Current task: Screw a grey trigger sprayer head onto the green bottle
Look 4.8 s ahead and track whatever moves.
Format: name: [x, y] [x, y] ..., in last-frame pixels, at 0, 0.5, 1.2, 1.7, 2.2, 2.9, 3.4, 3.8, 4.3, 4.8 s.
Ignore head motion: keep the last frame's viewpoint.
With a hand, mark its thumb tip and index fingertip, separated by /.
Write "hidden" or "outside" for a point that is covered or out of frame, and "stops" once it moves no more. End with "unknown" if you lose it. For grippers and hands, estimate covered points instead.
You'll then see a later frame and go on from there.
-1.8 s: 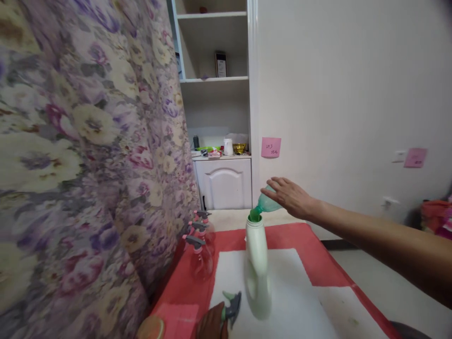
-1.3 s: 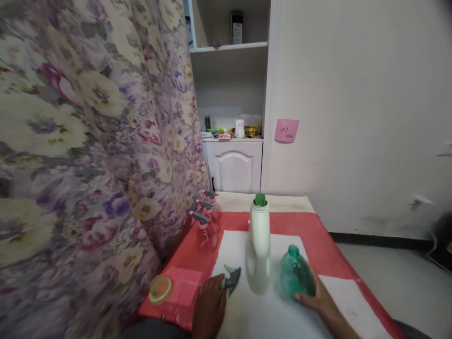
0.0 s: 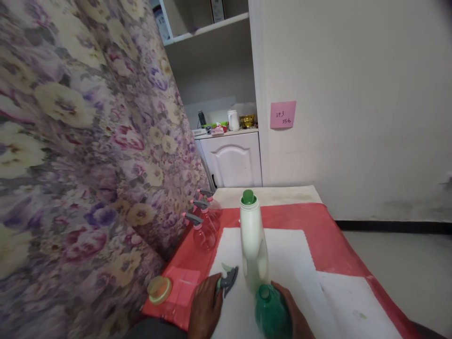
green translucent bottle: [272, 313] [271, 311] [270, 309] [278, 308] [284, 309] [285, 309] [288, 309] [289, 311] [294, 317] [290, 321]
grey trigger sprayer head: [229, 280] [229, 280] [220, 271] [215, 263] [257, 275] [256, 274] [276, 278] [278, 277] [283, 278] [282, 277]
left hand: [220, 289]/[221, 276] [221, 289]/[221, 277] [215, 283]/[211, 271] [223, 280]/[220, 260] [277, 286]/[262, 268] [278, 290]/[262, 266] [290, 294]/[281, 283] [291, 292]/[283, 285] [296, 295]/[287, 288] [291, 303]/[285, 283]
right hand: [272, 338]/[271, 284] [271, 327]/[271, 284] outside/[270, 282] outside/[279, 280] outside/[285, 282] outside/[286, 283] outside/[286, 282] outside/[286, 282] [299, 312]/[295, 282] [289, 297]/[285, 289]

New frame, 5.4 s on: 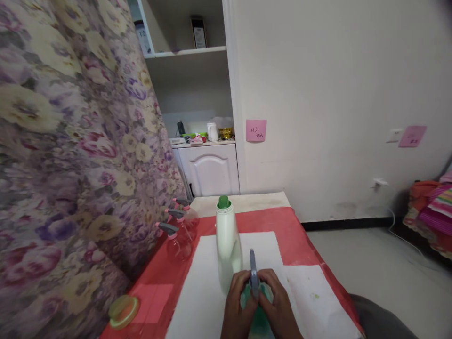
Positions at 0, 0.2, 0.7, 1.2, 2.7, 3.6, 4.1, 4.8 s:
left hand: [257, 290]/[256, 277] [251, 284]/[254, 275] [255, 276]/[255, 277] [256, 274]/[257, 277] [255, 284]/[257, 274] [258, 278]/[260, 276] stops

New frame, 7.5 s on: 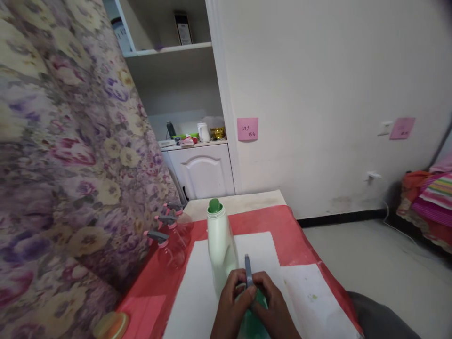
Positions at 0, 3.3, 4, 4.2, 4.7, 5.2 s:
green translucent bottle: [254, 320] [251, 303] [254, 313] stops
left hand: [254, 286]/[252, 285] [253, 292]/[252, 287] [253, 275]/[254, 282] [251, 276]/[250, 286] [244, 275]/[252, 277] [250, 282]/[251, 287]
right hand: [247, 295]/[248, 286] [248, 298]/[240, 293] [250, 298]/[243, 283] [249, 299]/[245, 286] [248, 301]/[243, 287] [246, 298]/[248, 291]

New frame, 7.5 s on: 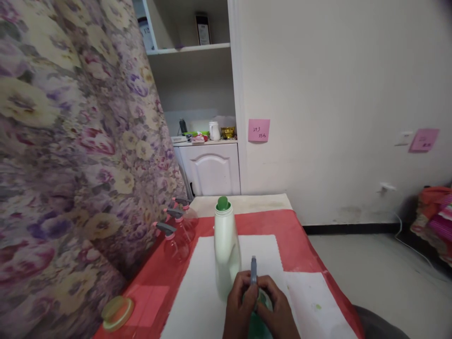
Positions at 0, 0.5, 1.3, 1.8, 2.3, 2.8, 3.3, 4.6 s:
right hand: [250, 297]/[251, 293] [252, 298]/[250, 288] [253, 302]/[251, 286] [253, 299]/[249, 286] [253, 299]/[250, 289] [253, 296]/[253, 290] [252, 297]/[253, 291] [264, 302]/[263, 300]

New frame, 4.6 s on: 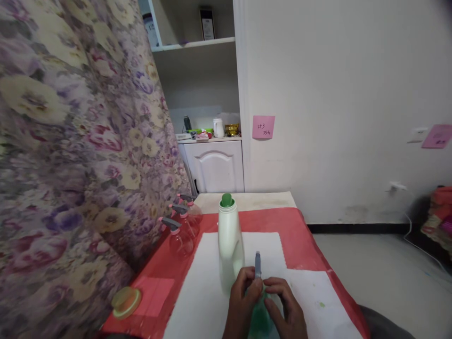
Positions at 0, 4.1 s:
green translucent bottle: [262, 318] [165, 273]
grey trigger sprayer head: [258, 267] [160, 250]
left hand: [261, 279]/[259, 282] [179, 266]/[159, 263]

